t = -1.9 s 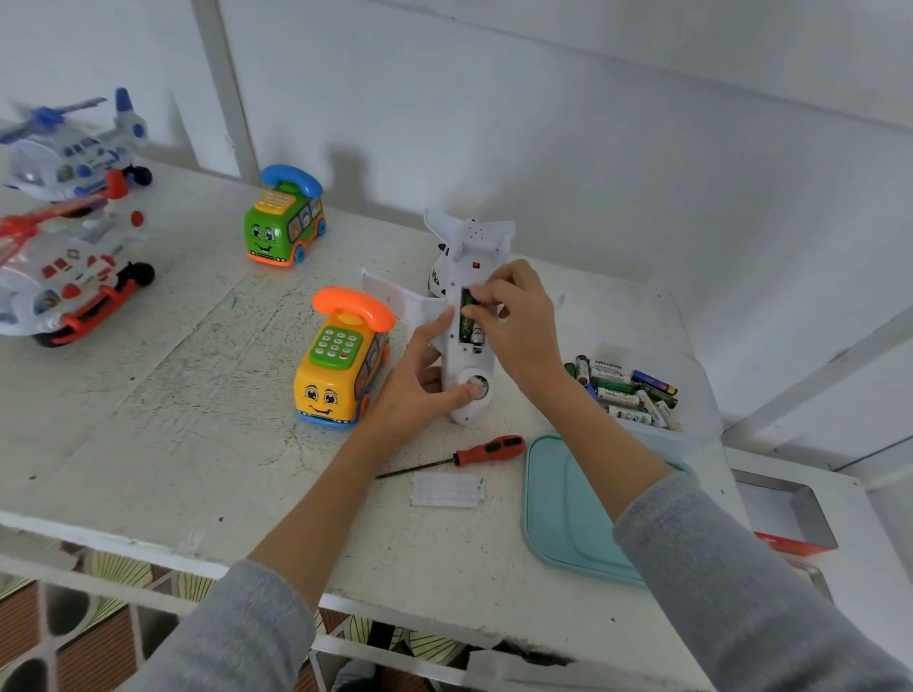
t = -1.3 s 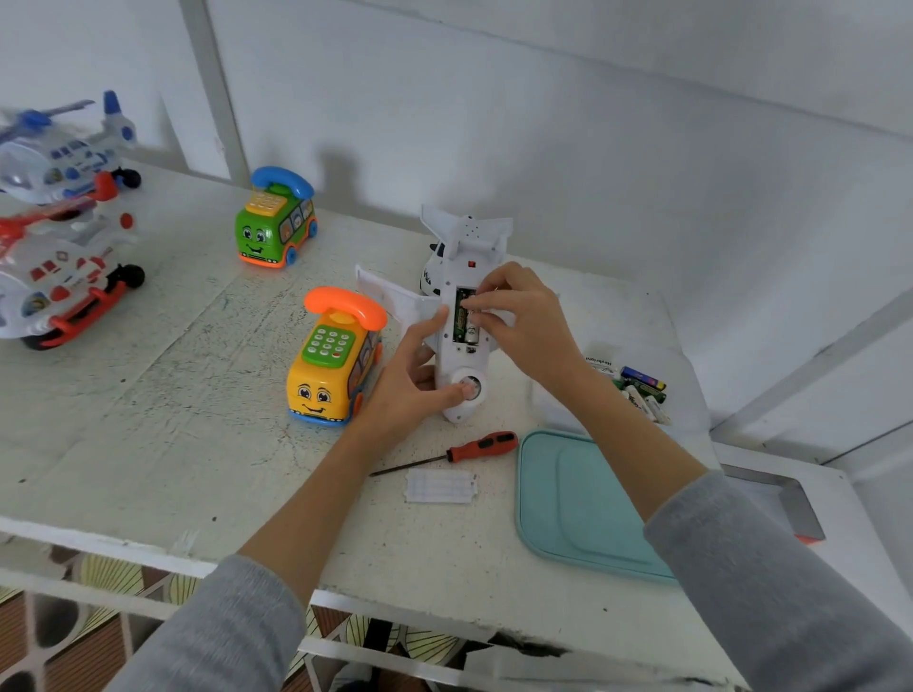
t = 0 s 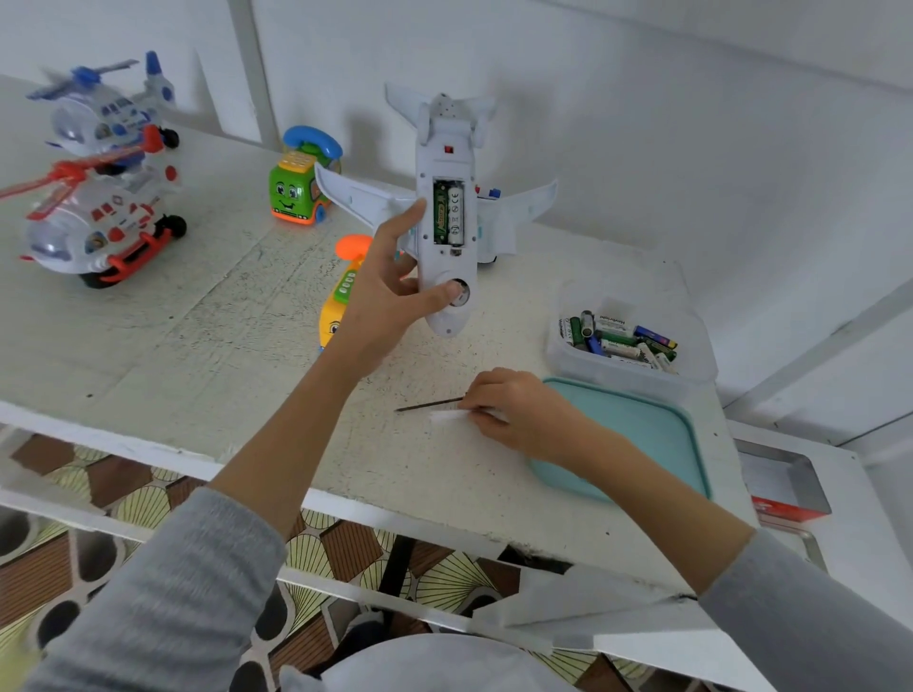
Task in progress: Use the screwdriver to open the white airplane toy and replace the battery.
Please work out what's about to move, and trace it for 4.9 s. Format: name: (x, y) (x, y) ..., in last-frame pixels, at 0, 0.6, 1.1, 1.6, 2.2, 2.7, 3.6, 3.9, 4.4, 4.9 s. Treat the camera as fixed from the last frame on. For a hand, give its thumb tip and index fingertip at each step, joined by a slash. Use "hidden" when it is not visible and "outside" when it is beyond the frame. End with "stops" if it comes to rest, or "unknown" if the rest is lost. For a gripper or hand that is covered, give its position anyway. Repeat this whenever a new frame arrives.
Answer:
white toy airplane: (447, 210) (466, 238) (482, 249) (492, 243) (492, 235) (495, 234) (491, 229) (492, 228) stops
white battery cover: (451, 417) (513, 351) (531, 307) (517, 251) (499, 239) (502, 238) (497, 231) (496, 233) (503, 232) (505, 231)
left hand: (451, 295)/(425, 215) (474, 311)/(448, 238) (492, 320)/(467, 248) (504, 312)/(474, 243) (505, 312)/(476, 240) (508, 310)/(478, 238) (495, 301)/(472, 234) (497, 300)/(474, 232) (501, 298)/(480, 228) (502, 296)/(483, 226)
right hand: (474, 411)/(461, 409) (518, 347)/(514, 345) (535, 300)/(532, 299) (523, 252)/(526, 251) (504, 242)/(509, 241) (510, 240)/(519, 231) (511, 254)/(507, 222) (511, 251)/(507, 227) (506, 254)/(494, 254) (511, 261)/(500, 248)

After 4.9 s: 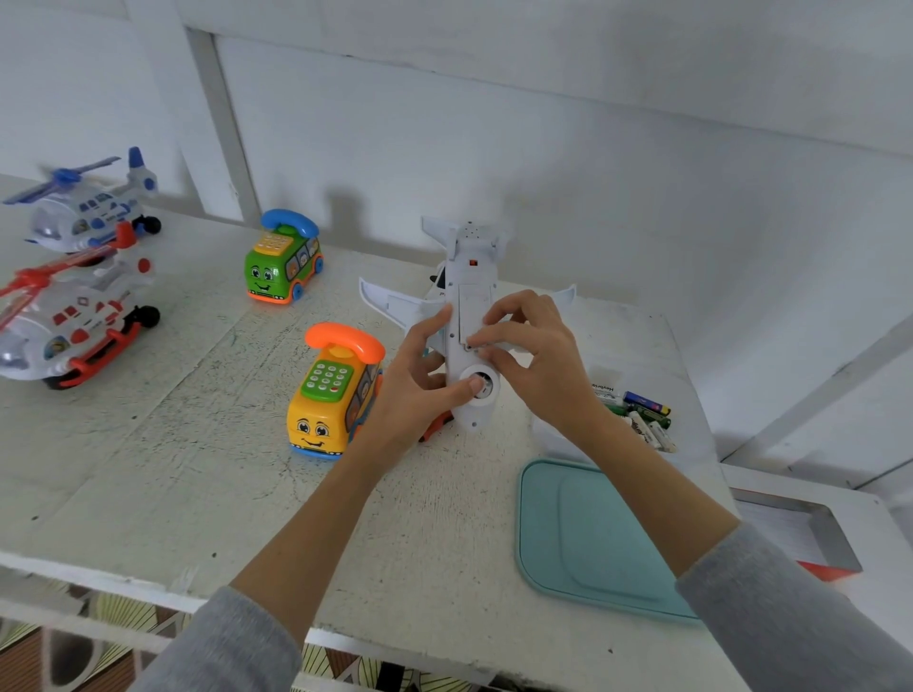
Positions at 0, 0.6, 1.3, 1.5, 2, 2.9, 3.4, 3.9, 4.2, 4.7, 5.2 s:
white toy airplane: (471, 311) (474, 311) (477, 314) (449, 260) (329, 223) (478, 318) (477, 336) (473, 337) (469, 337) (464, 336) (461, 337)
white battery cover: (476, 314) (477, 314) (481, 314) (452, 263) (332, 223) (483, 324) (485, 343) (481, 344) (477, 344) (472, 344) (469, 344)
red-handled screwdriver: (435, 425) (435, 425) (435, 425) (435, 425) (418, 436) (550, 387) (558, 393) (548, 394) (543, 383) (535, 382) (534, 381)
left hand: (478, 381)/(455, 309) (485, 382)/(457, 308) (490, 381)/(461, 312) (458, 334)/(427, 258) (354, 304)/(306, 224) (492, 383)/(460, 315) (502, 410)/(466, 335) (502, 408)/(461, 337) (497, 407)/(456, 339) stops
right hand: (486, 343)/(473, 331) (480, 342)/(470, 344) (494, 340)/(486, 326) (506, 307)/(498, 288) (436, 426)/(412, 407) (553, 403)/(548, 385) (564, 399)/(558, 389) (540, 398)/(552, 379) (539, 372)/(556, 380) (535, 392)/(549, 370) (527, 387)/(549, 372)

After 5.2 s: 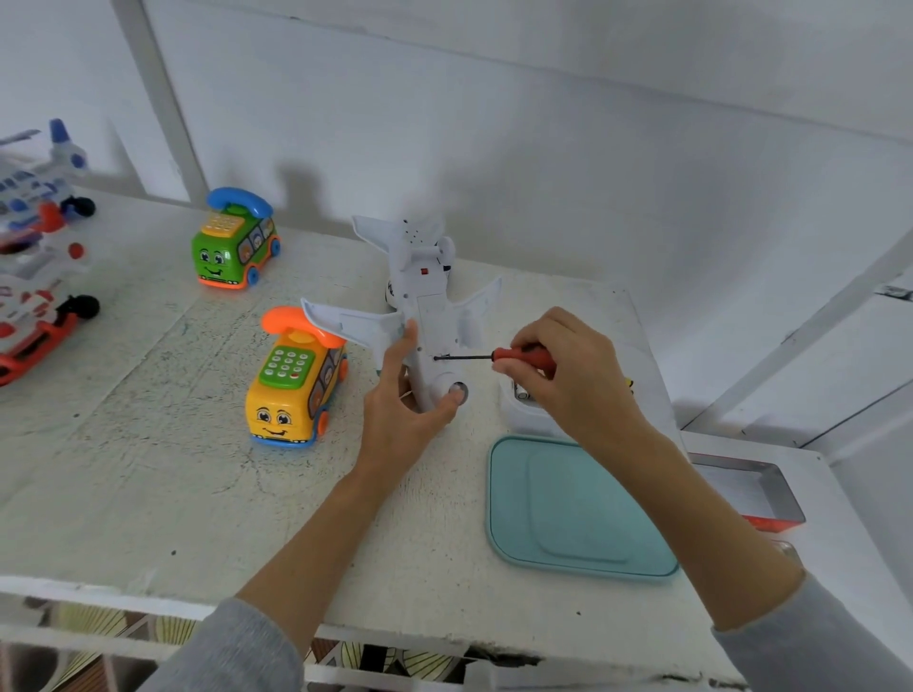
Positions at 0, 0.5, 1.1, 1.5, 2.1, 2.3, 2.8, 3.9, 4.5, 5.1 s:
white toy airplane: (425, 317) (426, 316) (431, 317) (426, 316) (426, 316) (435, 316) (317, 212) (268, 273) outside outside
white battery cover: (434, 324) (433, 323) (437, 324) (434, 323) (435, 323) (443, 324) (327, 219) (280, 271) hidden hidden
red-handled screwdriver: (496, 357) (498, 355) (504, 353) (499, 347) (503, 361) (519, 357) (530, 349) (400, 422) stops
left hand: (463, 387)/(416, 321) (463, 388)/(416, 321) (463, 390)/(419, 323) (464, 390)/(417, 323) (462, 387)/(415, 321) (466, 389)/(421, 320) (375, 300)/(298, 227) (291, 357)/(172, 275) (64, 363)/outside outside
right hand: (492, 364)/(514, 348) (498, 367)/(513, 338) (495, 354)/(519, 339) (497, 356)/(513, 331) (498, 349)/(519, 344) (524, 342)/(519, 341) (537, 350)/(533, 343) (449, 340)/(432, 334) outside outside

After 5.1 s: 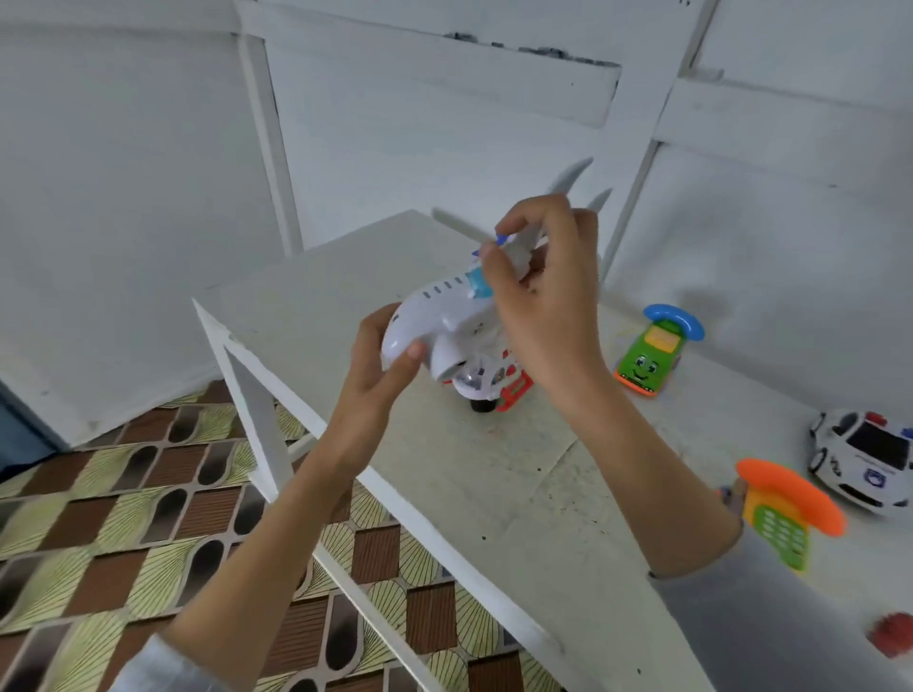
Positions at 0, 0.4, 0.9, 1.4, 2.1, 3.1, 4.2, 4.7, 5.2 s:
white toy airplane: (478, 297) (439, 247) (405, 205) (347, 193) (353, 271) (361, 271) stops
red and white toy helicopter: (488, 374) (488, 374) (488, 374) (488, 374) (488, 374) (488, 374) (511, 371) (511, 372) (518, 369)
left hand: (427, 341)/(418, 305) (383, 279)/(407, 268) (349, 224)/(376, 210) (287, 212)/(329, 200) (320, 314)/(325, 251) (296, 249)/(313, 212) (480, 387)/(495, 336) (475, 383)/(483, 332) (461, 317)/(475, 284)
right hand: (488, 240)/(500, 226) (434, 184)/(441, 162) (407, 161)/(414, 141) (362, 186)/(357, 162) (371, 288)/(380, 267) (388, 286)/(399, 267) (474, 379)/(526, 361) (486, 389)/(539, 370) (538, 387)/(584, 355)

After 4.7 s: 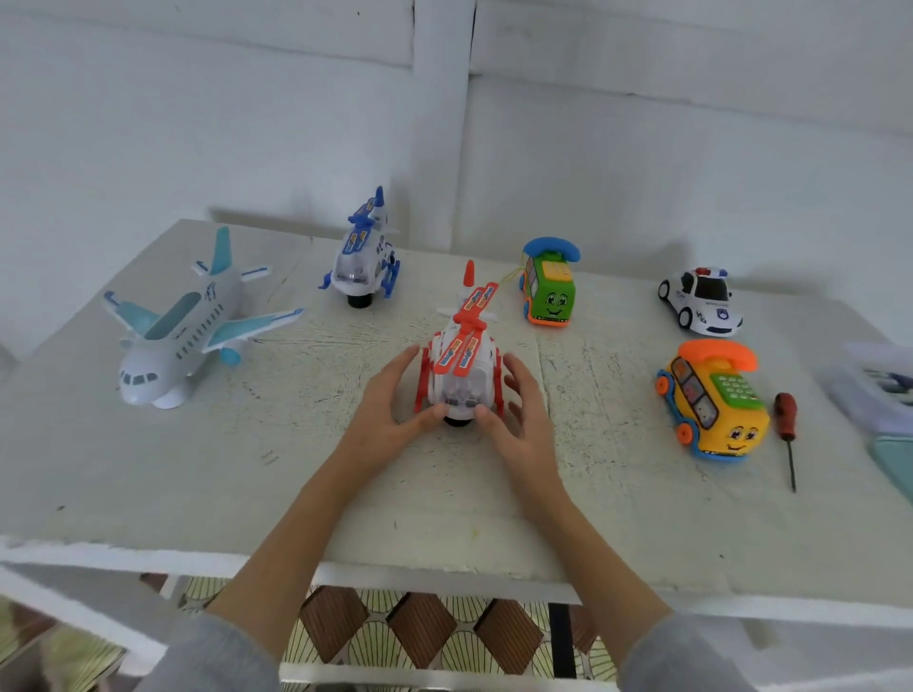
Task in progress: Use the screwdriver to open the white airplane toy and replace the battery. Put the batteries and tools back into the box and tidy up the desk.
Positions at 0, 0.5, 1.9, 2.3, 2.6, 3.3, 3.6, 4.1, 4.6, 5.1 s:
red-handled screwdriver: (787, 434) (787, 434) (765, 423) outside outside hidden hidden hidden hidden hidden
teal box lid: (896, 465) (896, 465) (896, 465) (896, 465) (896, 465) outside outside outside (911, 379) (855, 375)
left hand: (454, 402)/(419, 340) (454, 342)/(435, 295) (843, 362)/(854, 316) outside outside outside outside outside outside (880, 380)/(859, 351)
right hand: (474, 402)/(505, 354) (555, 376)/(573, 321) (785, 408)/(775, 406) outside outside outside outside outside outside outside

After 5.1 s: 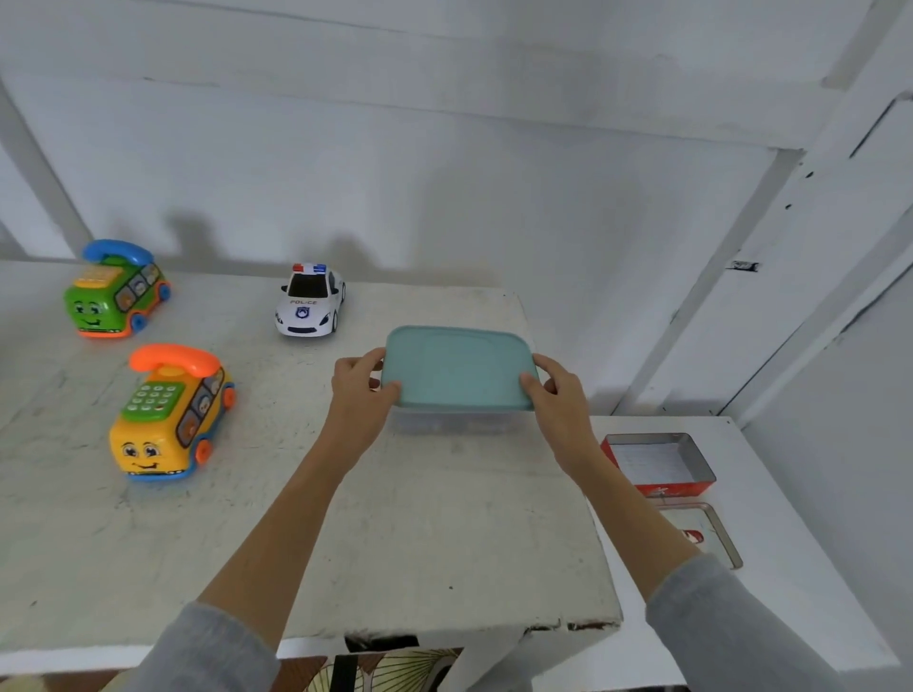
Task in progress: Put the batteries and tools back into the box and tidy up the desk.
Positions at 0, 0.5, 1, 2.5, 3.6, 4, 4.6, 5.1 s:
teal box lid: (459, 368) (457, 367) (457, 371) (460, 390) (813, 433) (753, 416) (673, 437) (662, 453)
clear plastic battery box: (459, 418) (459, 418) (457, 422) (460, 436) (828, 480) (763, 453) (684, 468) hidden
left hand: (391, 376)/(389, 346) (387, 373)/(382, 345) (386, 383)/(386, 350) (403, 376)/(394, 341) (772, 420)/(741, 382) (718, 408)/(692, 376) (648, 442)/(623, 424) (638, 458)/(614, 439)
right hand: (528, 368)/(531, 349) (527, 367)/(529, 346) (524, 374)/(525, 356) (529, 371)/(514, 357) (887, 421)/(860, 402) (798, 410)/(785, 391) (710, 435)/(697, 413) (692, 456)/(682, 431)

